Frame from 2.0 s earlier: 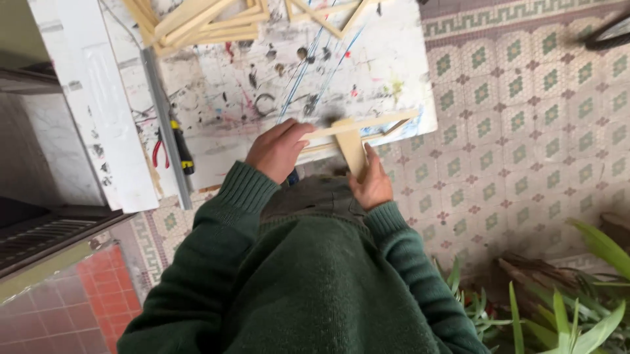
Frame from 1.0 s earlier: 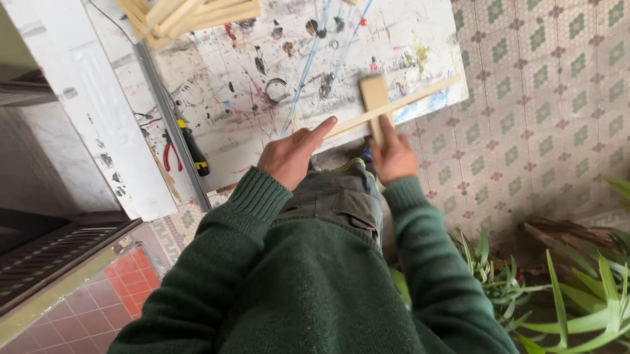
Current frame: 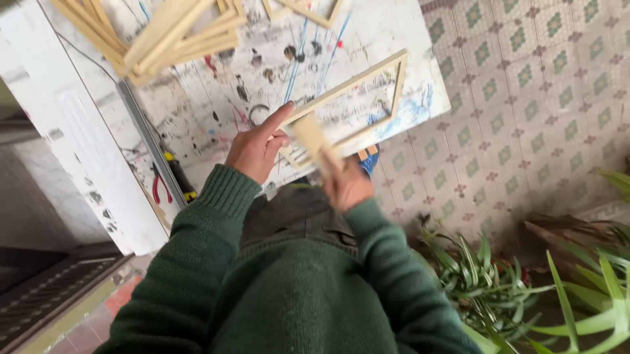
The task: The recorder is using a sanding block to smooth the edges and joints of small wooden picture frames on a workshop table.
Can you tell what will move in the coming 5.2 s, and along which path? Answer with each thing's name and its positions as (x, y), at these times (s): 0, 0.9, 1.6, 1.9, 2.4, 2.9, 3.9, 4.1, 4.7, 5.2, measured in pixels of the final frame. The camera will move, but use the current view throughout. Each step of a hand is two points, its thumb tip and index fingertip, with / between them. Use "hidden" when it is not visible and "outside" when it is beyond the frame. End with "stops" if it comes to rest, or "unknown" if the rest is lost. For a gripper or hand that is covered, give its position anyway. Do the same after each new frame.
rectangular wooden picture frame: (343, 110) (334, 96) (332, 96) (332, 91) (332, 94) (328, 91) (333, 90) stops
wooden sanding block: (316, 144) (337, 130) (347, 164) (358, 115) (339, 125) (325, 133) (317, 150) (350, 125) (328, 133) (370, 112)
left hand: (283, 134)/(290, 97) (273, 109)/(282, 73) (270, 106)/(280, 71) (271, 104)/(279, 69) (270, 103)/(278, 66) (265, 103)/(270, 65) (266, 102)/(272, 63) (267, 101)/(273, 62) (269, 100)/(275, 62) (273, 101)/(278, 63)
right hand: (336, 174)/(337, 144) (344, 165)/(346, 134) (362, 197)/(355, 165) (361, 153)/(368, 122) (338, 161)/(345, 130) (332, 169)/(339, 137) (320, 183)/(328, 155) (346, 158)/(362, 131) (335, 167)/(336, 137) (383, 146)/(382, 113)

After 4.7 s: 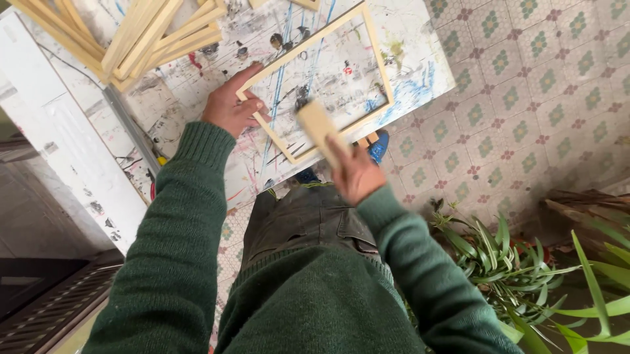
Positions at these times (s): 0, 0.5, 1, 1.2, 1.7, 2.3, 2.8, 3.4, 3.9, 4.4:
rectangular wooden picture frame: (321, 87) (324, 84) (328, 87) (338, 102) (364, 134) (351, 149) stops
wooden sanding block: (323, 133) (365, 107) (373, 103) (392, 125) (369, 138) (317, 131) (299, 157) (336, 172) (340, 175) (328, 178)
left hand: (257, 105)/(259, 65) (261, 106)/(263, 66) (265, 108)/(269, 71) (274, 122)/(278, 84) (285, 171)/(304, 148) (279, 184)/(300, 165) stops
right hand: (333, 167)/(331, 137) (382, 142)/(378, 107) (387, 138)/(382, 103) (402, 158)/(399, 124) (368, 179)/(367, 148) (321, 167)/(324, 141) (311, 192)/(312, 168) (346, 199)/(345, 173) (349, 209)/(348, 180) (341, 208)/(336, 180)

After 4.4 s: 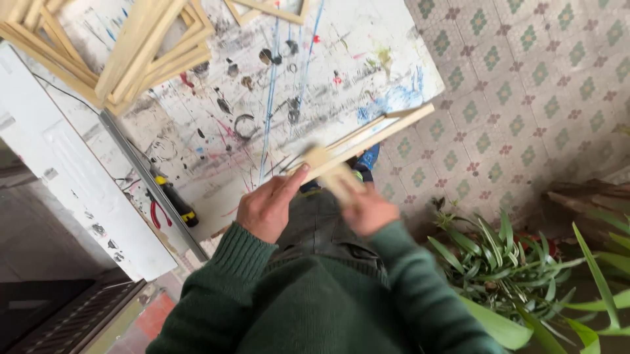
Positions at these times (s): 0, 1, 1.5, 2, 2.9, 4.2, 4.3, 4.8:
rectangular wooden picture frame: (354, 143) (357, 142) (357, 138) (331, 110) (313, 104) (342, 172) (342, 170) (350, 167)
wooden sanding block: (333, 175) (328, 173) (323, 170) (337, 168) (427, 206) (359, 143) (358, 143) (327, 154)
left hand: (284, 183)/(302, 161) (288, 182)/(304, 163) (289, 180)/(304, 159) (269, 145)/(269, 112) (262, 108)/(258, 109) (302, 208)/(312, 174) (299, 202)/(334, 166) (325, 189)/(351, 169)
right hand: (347, 205)/(342, 176) (342, 203)/(337, 176) (338, 201)/(331, 173) (355, 200)/(348, 172) (425, 237)/(438, 208) (363, 177)/(365, 150) (361, 176)/(365, 150) (335, 183)/(341, 163)

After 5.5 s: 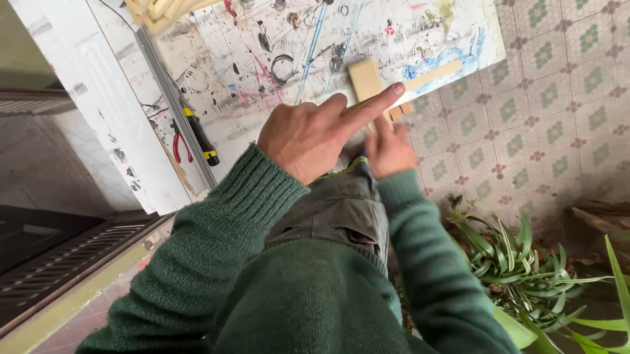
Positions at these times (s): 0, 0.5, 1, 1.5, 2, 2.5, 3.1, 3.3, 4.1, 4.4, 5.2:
rectangular wooden picture frame: (386, 97) (384, 96) (382, 95) (376, 95) stops
wooden sanding block: (370, 94) (356, 90) (329, 105) (329, 117) (332, 113) (353, 126) (379, 106) (323, 109) (365, 88) (371, 120) (326, 104)
left hand: (355, 116)/(391, 93) (349, 112)/(391, 94) (344, 105)/(389, 97) (348, 118)/(387, 97) (360, 120)/(387, 98) (345, 112)/(375, 109) (351, 119)/(379, 101) (347, 116)/(379, 98) (344, 119)/(378, 97) (341, 113)/(384, 94) (335, 113)/(379, 85)
right hand: (367, 139)/(377, 114) (353, 134)/(361, 114) (337, 151)/(342, 131) (342, 159)/(347, 138) (344, 160)/(344, 142) (359, 164)/(364, 142) (372, 143)/(380, 123) (339, 148)/(346, 126) (366, 127)/(373, 99) (373, 160)/(377, 133) (331, 153)/(340, 133)

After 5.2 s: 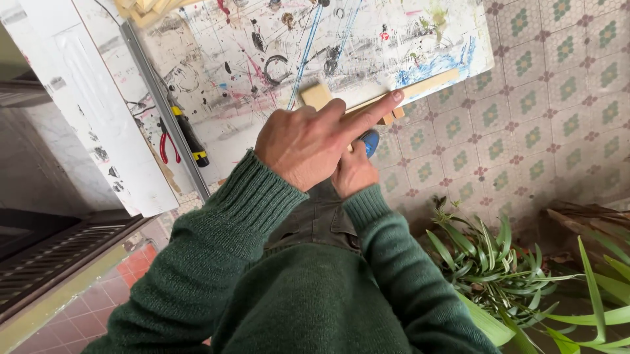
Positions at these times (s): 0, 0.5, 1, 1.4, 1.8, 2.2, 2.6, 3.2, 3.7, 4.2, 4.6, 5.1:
rectangular wooden picture frame: (382, 102) (364, 127) (322, 62) (316, 53) (314, 55) (314, 57) (318, 55) (320, 55) (319, 48) (319, 43) (320, 47) (328, 59)
wooden sanding block: (325, 110) (325, 126) (357, 114) (340, 134) (337, 135) (325, 136) (313, 129) (311, 135) (344, 100) (390, 116) (387, 110) (346, 132)
left hand: (342, 121)/(391, 95) (297, 165)/(291, 117) (269, 98)/(259, 59) (269, 86)/(254, 41) (267, 83)/(248, 40) (267, 80)/(248, 38) (270, 77)/(251, 37) (273, 76)/(256, 33) (275, 71)/(255, 25) (274, 67)/(257, 22) (274, 77)/(258, 32) (278, 101)/(260, 59)
right hand: (329, 159)/(338, 139) (328, 162)/(333, 135) (352, 153)/(355, 126) (341, 165)/(346, 137) (343, 167)/(346, 141) (329, 172)/(334, 142) (311, 168)/(320, 139) (304, 172)/(317, 143) (341, 140)/(352, 110) (400, 150)/(399, 121) (400, 145)/(398, 115) (355, 164)/(353, 135)

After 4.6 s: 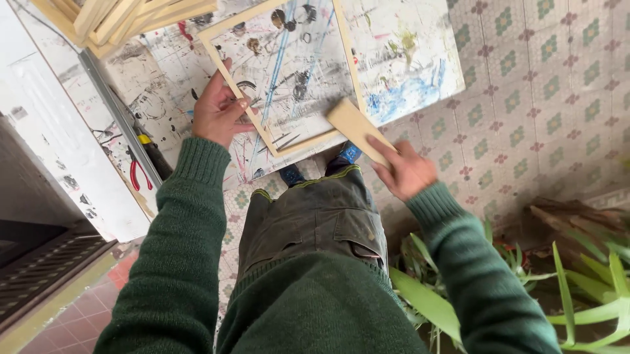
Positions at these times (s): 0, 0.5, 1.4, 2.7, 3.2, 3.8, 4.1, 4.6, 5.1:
rectangular wooden picture frame: (289, 71) (295, 87) (322, 158) (325, 165) (322, 160) (325, 160) (323, 157) (323, 156) (297, 118)
wooden sanding block: (360, 132) (320, 155) (293, 163) (289, 166) (303, 171) (337, 152) (282, 161) (292, 167) (297, 165)
left hand: (243, 103)/(224, 59) (246, 129)/(226, 89) (247, 183)/(251, 176) (250, 191)/(254, 182) (248, 188)/(255, 179) (252, 188)/(257, 181) (248, 187)/(253, 178) (251, 189)/(253, 177) (243, 153)/(241, 143)
right hand: (374, 167)/(371, 138) (329, 186)/(326, 158) (301, 203)/(303, 176) (296, 203)/(297, 178) (309, 205)/(312, 180) (329, 190)/(335, 164) (286, 196)/(290, 172) (300, 202)/(301, 176) (303, 198)/(305, 170)

